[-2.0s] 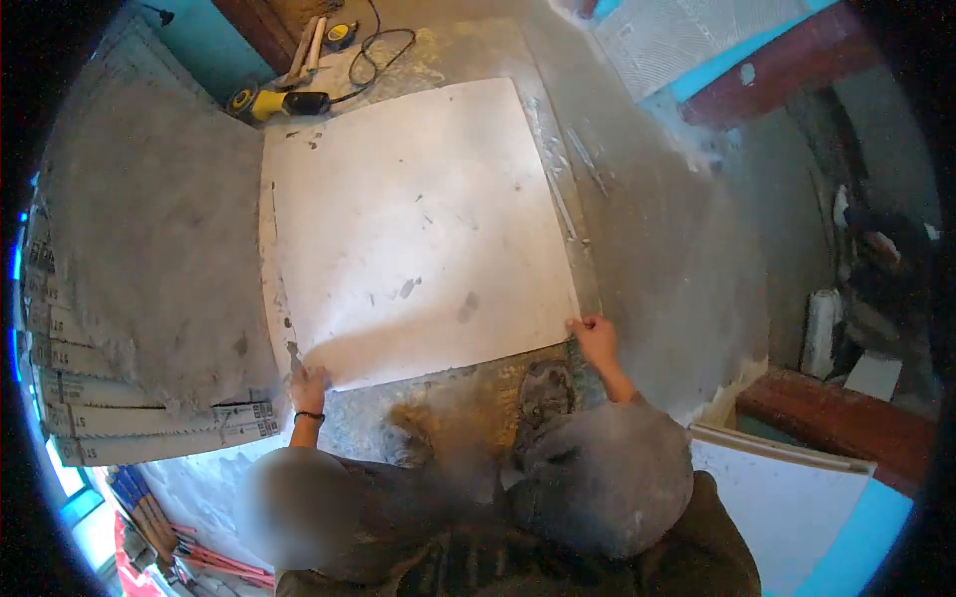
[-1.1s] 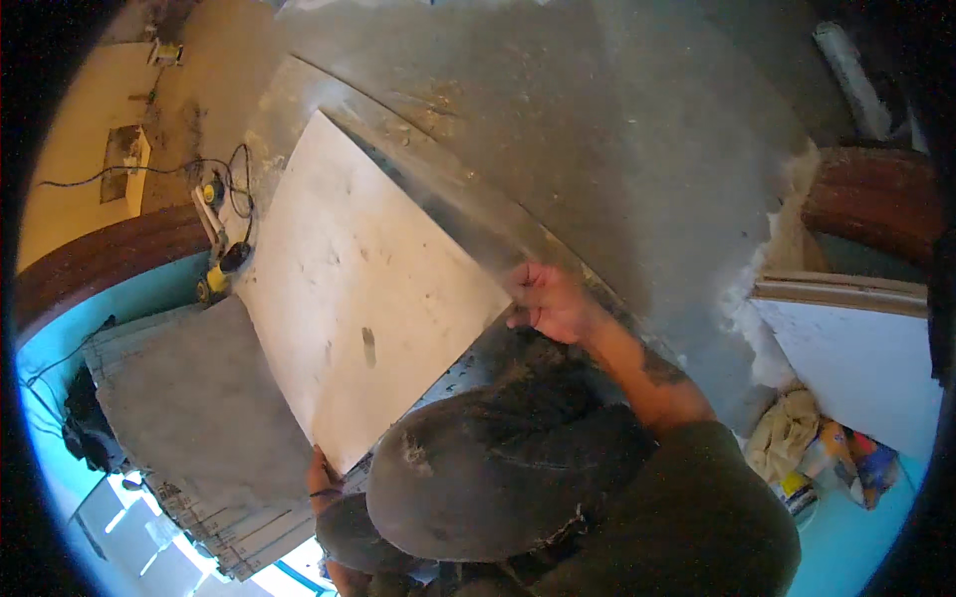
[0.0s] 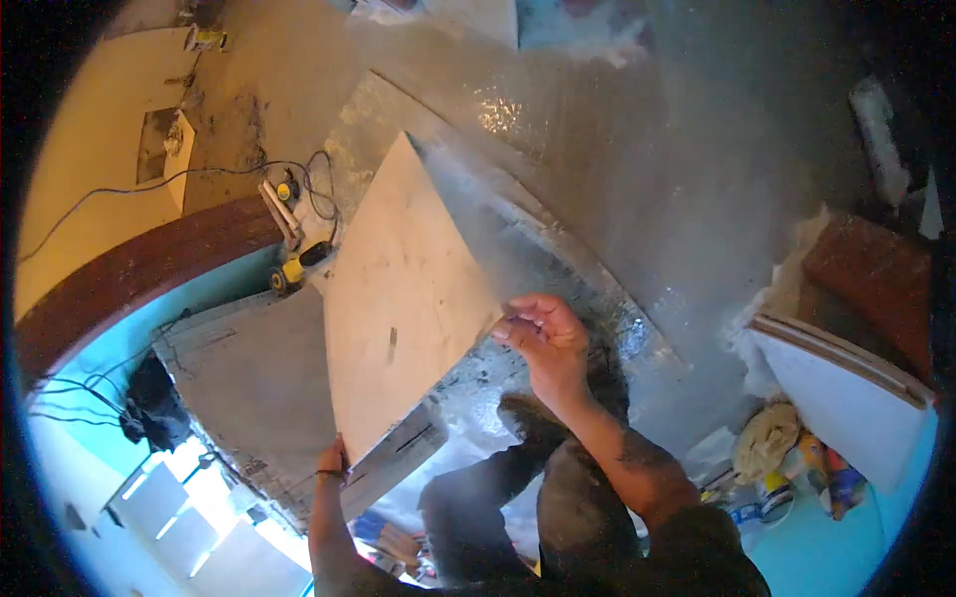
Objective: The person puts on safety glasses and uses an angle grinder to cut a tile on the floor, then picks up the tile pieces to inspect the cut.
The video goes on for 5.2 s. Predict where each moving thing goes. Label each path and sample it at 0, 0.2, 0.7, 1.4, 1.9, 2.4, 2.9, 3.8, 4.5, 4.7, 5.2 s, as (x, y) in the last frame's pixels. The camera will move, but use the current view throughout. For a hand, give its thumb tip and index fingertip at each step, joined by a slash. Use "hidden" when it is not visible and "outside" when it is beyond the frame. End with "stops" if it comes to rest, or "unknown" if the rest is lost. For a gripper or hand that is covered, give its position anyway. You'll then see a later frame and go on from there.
large white square tile: (400, 298) (424, 296) (462, 273) (451, 273) stops
yellow corded angle grinder: (296, 267) (296, 267) (296, 267) (296, 267) (296, 267) (296, 267) (296, 267) (299, 268) (293, 290) (325, 323) (544, 400)
left hand: (349, 427)/(352, 444) (358, 422)/(367, 436) (430, 395)/(436, 406) (525, 477)/(528, 470) (471, 533)/(490, 529) (524, 563)/(530, 556) (527, 564)/(537, 554) (237, 412)/(207, 436) (236, 418)/(207, 434) (314, 376)/(296, 362) (601, 358)/(599, 319)
right hand: (508, 328)/(513, 306) (525, 336)/(531, 314) (604, 302)/(608, 290) (671, 434)/(689, 424) (512, 490)/(517, 467) (206, 460)/(200, 450) (248, 433)/(244, 418) (341, 244)/(323, 234) (340, 294)/(345, 274) (377, 342)/(378, 315) (580, 370)/(594, 322)

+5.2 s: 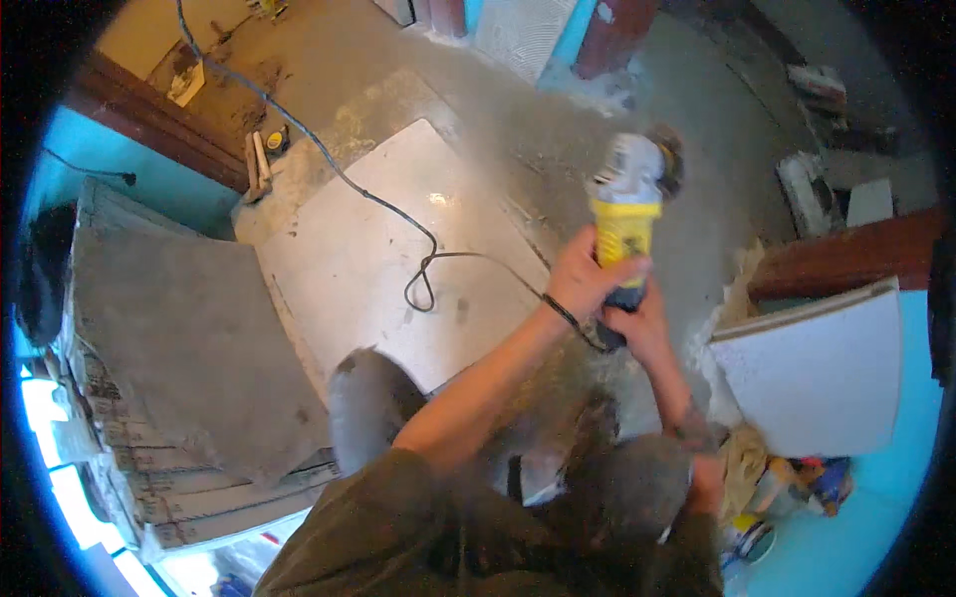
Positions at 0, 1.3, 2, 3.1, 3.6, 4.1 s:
yellow corded angle grinder: (627, 231) (665, 304) (651, 323) (638, 321) (568, 304) (565, 309)
left hand: (638, 262)/(624, 240) (670, 299)/(659, 280) (639, 319)/(626, 311) (611, 314)/(610, 305) (543, 308)/(542, 305) (541, 314)/(542, 312)
right hand: (596, 313)/(607, 265) (637, 345)/(641, 328) (610, 374)/(618, 351) (606, 371)/(615, 340) (559, 361)/(562, 331) (559, 362)/(561, 329)

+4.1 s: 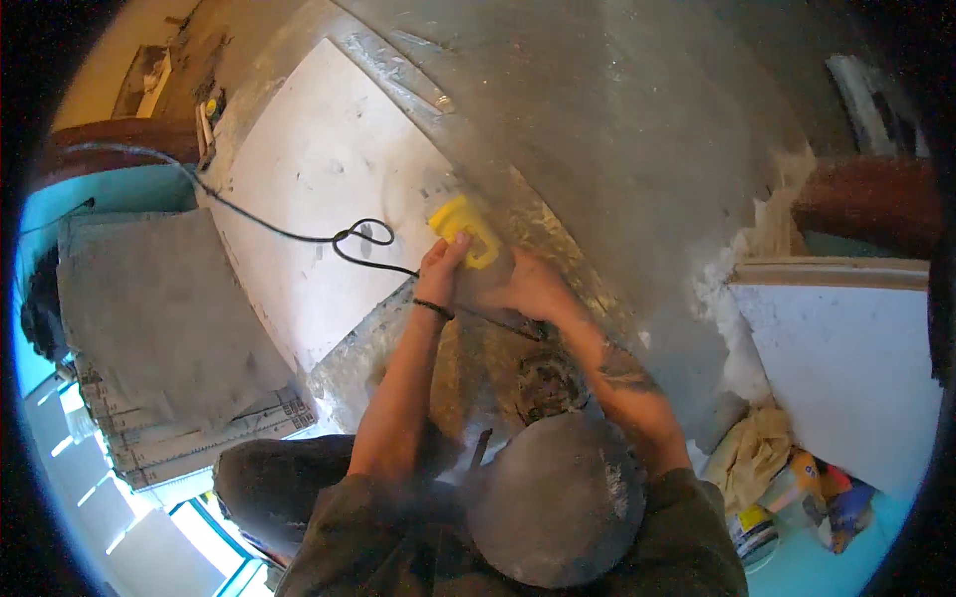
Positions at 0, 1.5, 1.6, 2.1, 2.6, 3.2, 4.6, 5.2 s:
yellow corded angle grinder: (463, 228) (480, 235) (480, 235) (481, 238) (486, 243) (474, 231) (485, 246) (423, 222)
left hand: (461, 233)/(472, 229) (479, 243)/(490, 240) (481, 244)/(491, 241) (481, 246)/(492, 239) (485, 251)/(493, 247) (477, 238)/(485, 236) (486, 253)/(494, 249) (405, 246)/(427, 218)
right hand: (487, 297)/(498, 251) (506, 301)/(513, 261) (507, 302)/(513, 262) (510, 305)/(515, 263) (511, 312)/(524, 269) (502, 299)/(507, 258) (514, 309)/(520, 267) (456, 310)/(481, 261)

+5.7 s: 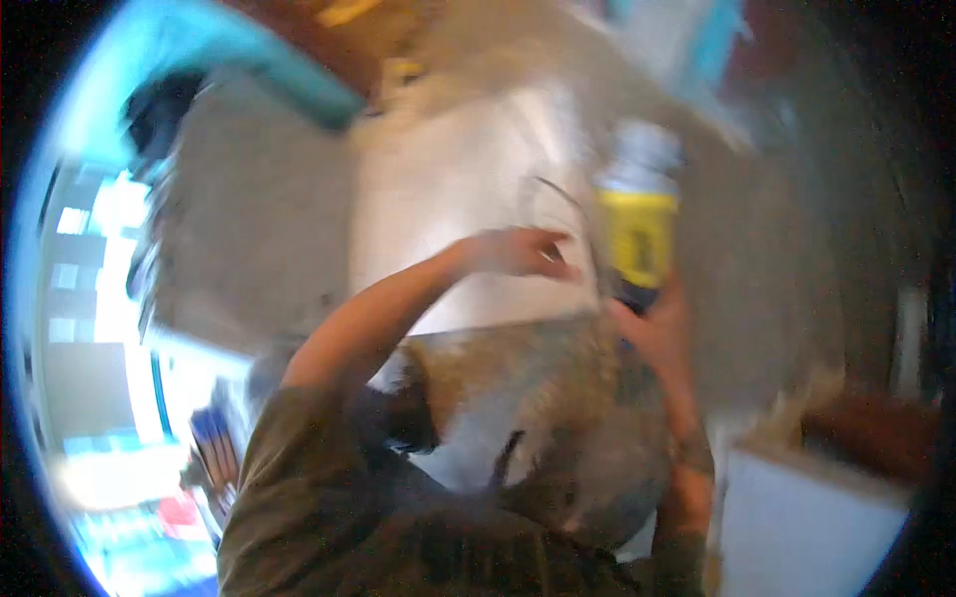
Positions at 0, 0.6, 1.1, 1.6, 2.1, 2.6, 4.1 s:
yellow corded angle grinder: (639, 224) (239, 27) (195, 100) (143, 163) (121, 279) (141, 135) (260, 107)
left hand: (566, 274)/(565, 245) (234, 321)/(246, 309) (243, 443)/(252, 440) (261, 503)/(263, 504) (266, 472)/(283, 472) (326, 571)/(345, 576) (191, 345)/(183, 341)
right hand: (614, 303)/(645, 259) (238, 77)/(255, 23) (197, 109)/(204, 80) (141, 172)/(144, 149) (112, 270)/(120, 243) (136, 142)/(142, 115) (262, 111)/(266, 82)

